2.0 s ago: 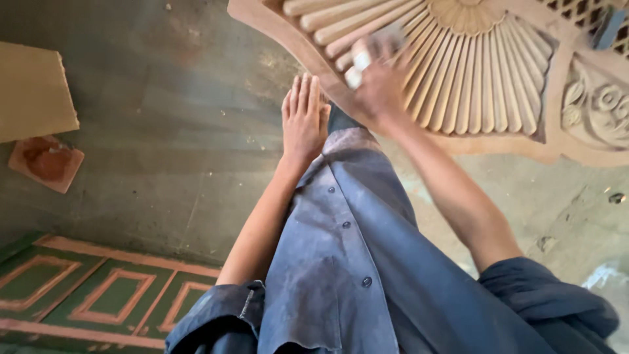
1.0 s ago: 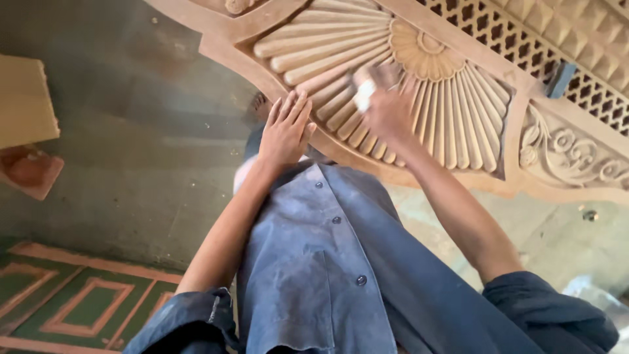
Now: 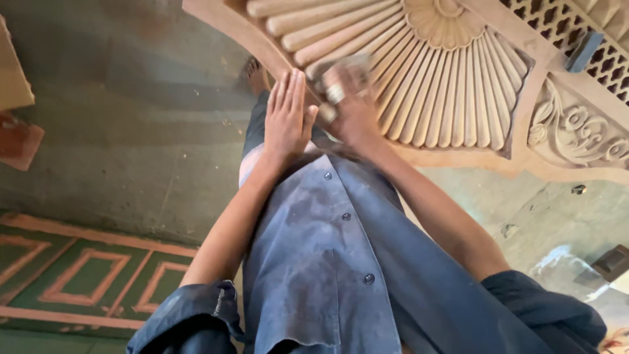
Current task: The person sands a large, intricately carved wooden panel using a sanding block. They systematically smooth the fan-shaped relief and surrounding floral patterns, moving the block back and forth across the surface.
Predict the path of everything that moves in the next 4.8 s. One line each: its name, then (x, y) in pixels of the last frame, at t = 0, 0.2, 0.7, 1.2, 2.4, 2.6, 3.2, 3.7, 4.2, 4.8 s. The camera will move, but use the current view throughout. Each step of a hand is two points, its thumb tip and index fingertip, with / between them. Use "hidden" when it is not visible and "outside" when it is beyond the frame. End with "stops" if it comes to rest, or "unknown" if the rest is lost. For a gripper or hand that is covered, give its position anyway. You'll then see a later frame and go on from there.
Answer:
small gray sanding pad: (344, 73) (372, 51) (381, 36) (344, 60) (344, 77) (378, 34) (351, 75) (346, 81) (363, 67) (349, 78)
right hand: (342, 99)/(341, 64) (347, 90)/(348, 62) (337, 81)/(340, 58) (330, 94)/(326, 70) (330, 102)/(325, 86) (338, 78)/(344, 70) (347, 99)/(336, 86) (342, 100)/(332, 91) (347, 108)/(330, 86) (340, 101)/(332, 77)

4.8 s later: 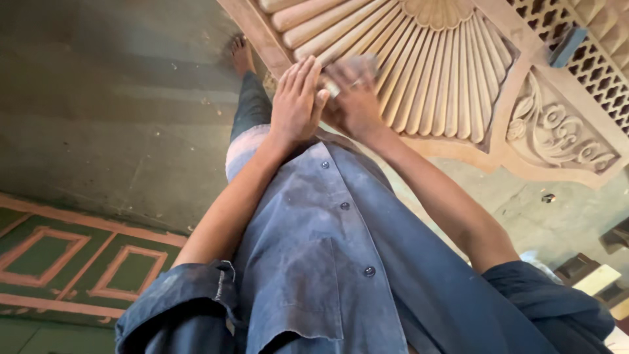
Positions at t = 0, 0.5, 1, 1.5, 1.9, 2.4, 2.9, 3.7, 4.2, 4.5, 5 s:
small gray sanding pad: (354, 70) (357, 77) (403, 9) (380, 31) (380, 15) (407, 47) (425, 58) (391, 40) (369, 40) (369, 38) (393, 29)
left hand: (324, 92)/(315, 63) (323, 85)/(313, 57) (326, 90)/(319, 60) (330, 92)/(307, 51) (330, 93)/(310, 54) (325, 85)/(306, 44) (322, 88)/(305, 45) (322, 93)/(308, 53) (327, 98)/(323, 62) stops
right hand: (341, 92)/(337, 66) (347, 90)/(348, 65) (354, 47)/(382, 14) (346, 44)/(372, 11) (342, 41)/(368, 3) (359, 61)/(395, 27) (372, 63)/(410, 32) (355, 69)/(370, 42) (374, 76)/(370, 41) (369, 79)/(361, 37) (388, 68)/(389, 20)

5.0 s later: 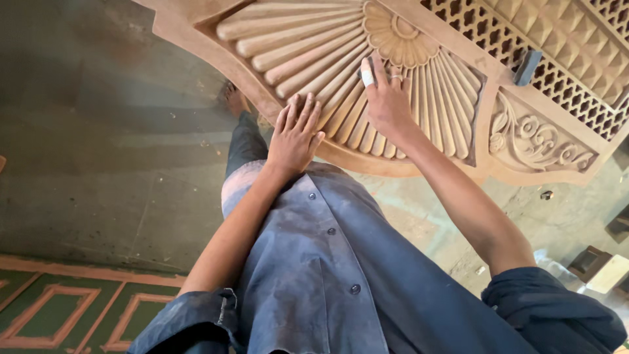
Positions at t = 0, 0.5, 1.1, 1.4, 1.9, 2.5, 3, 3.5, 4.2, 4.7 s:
small gray sanding pad: (374, 68) (376, 74) (385, 94) (383, 62) (381, 61) (384, 57) (378, 63) (356, 102) (338, 121) (345, 100)
left hand: (323, 134)/(317, 101) (323, 134)/(318, 102) (324, 132)/(318, 100) (325, 132)/(320, 99) (326, 131)/(321, 98) (325, 129)/(321, 98) (308, 114)/(308, 91) stops
right hand: (373, 101)/(368, 61) (384, 95)/(371, 67) (393, 103)/(374, 82) (376, 80)/(377, 65) (382, 77)/(381, 69) (378, 73)/(381, 64) (368, 79)/(376, 73) (367, 116)/(355, 96) (350, 120)/(342, 96) (349, 113)/(341, 92)

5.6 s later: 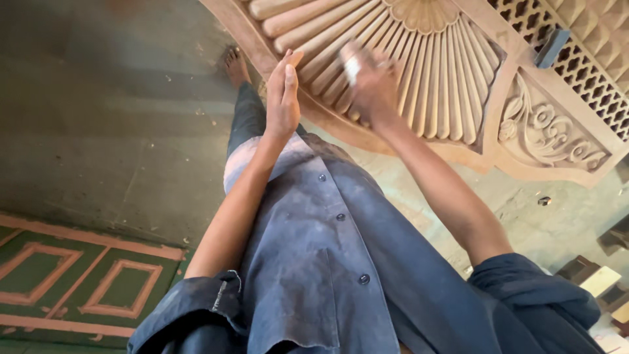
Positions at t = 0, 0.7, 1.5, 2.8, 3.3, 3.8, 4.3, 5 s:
small gray sanding pad: (359, 57) (346, 93) (366, 64) (400, 96) (403, 93) (438, 58) hidden hidden
left hand: (288, 68)/(299, 54) (306, 71)/(309, 51) (332, 99)/(330, 83) (346, 112)/(366, 90) (340, 110)/(368, 90) (390, 82)/(411, 56) unknown
right hand: (343, 87)/(338, 64) (342, 120)/(328, 94) (365, 86)/(363, 54) (358, 116)/(390, 109) (365, 109)/(385, 105) (402, 75)/(427, 68) outside outside

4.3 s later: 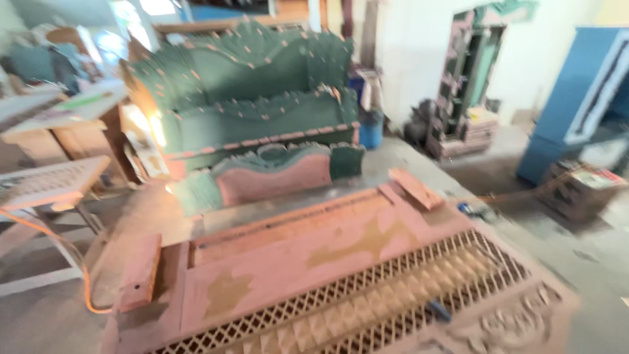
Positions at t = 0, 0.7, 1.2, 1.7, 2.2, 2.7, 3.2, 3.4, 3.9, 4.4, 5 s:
right hand: (386, 235)/(393, 219) (366, 158)/(373, 149) (360, 150)/(366, 141) (387, 189)/(392, 179) (434, 330)/(430, 309) outside outside outside outside outside outside

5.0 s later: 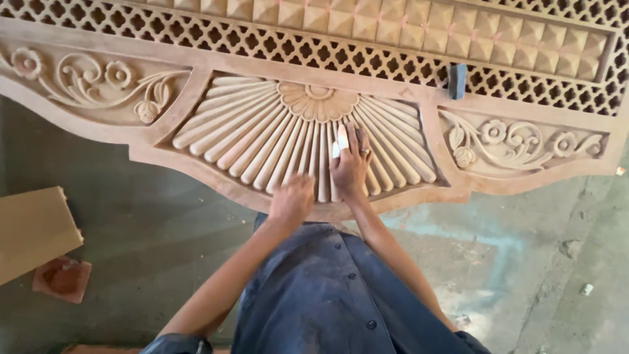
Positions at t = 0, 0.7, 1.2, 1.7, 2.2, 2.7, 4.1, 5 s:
small gray sanding pad: hidden (287, 167) (302, 154) (300, 160) (293, 173) hidden (291, 143) (298, 131)
left hand: (308, 190)/(308, 172) (290, 168)/(278, 158) (306, 172)/(302, 161) (301, 167)/(298, 149) (294, 194)/(291, 176) (288, 194)/(283, 188) (294, 139)/(288, 143) (301, 132)/(294, 134)

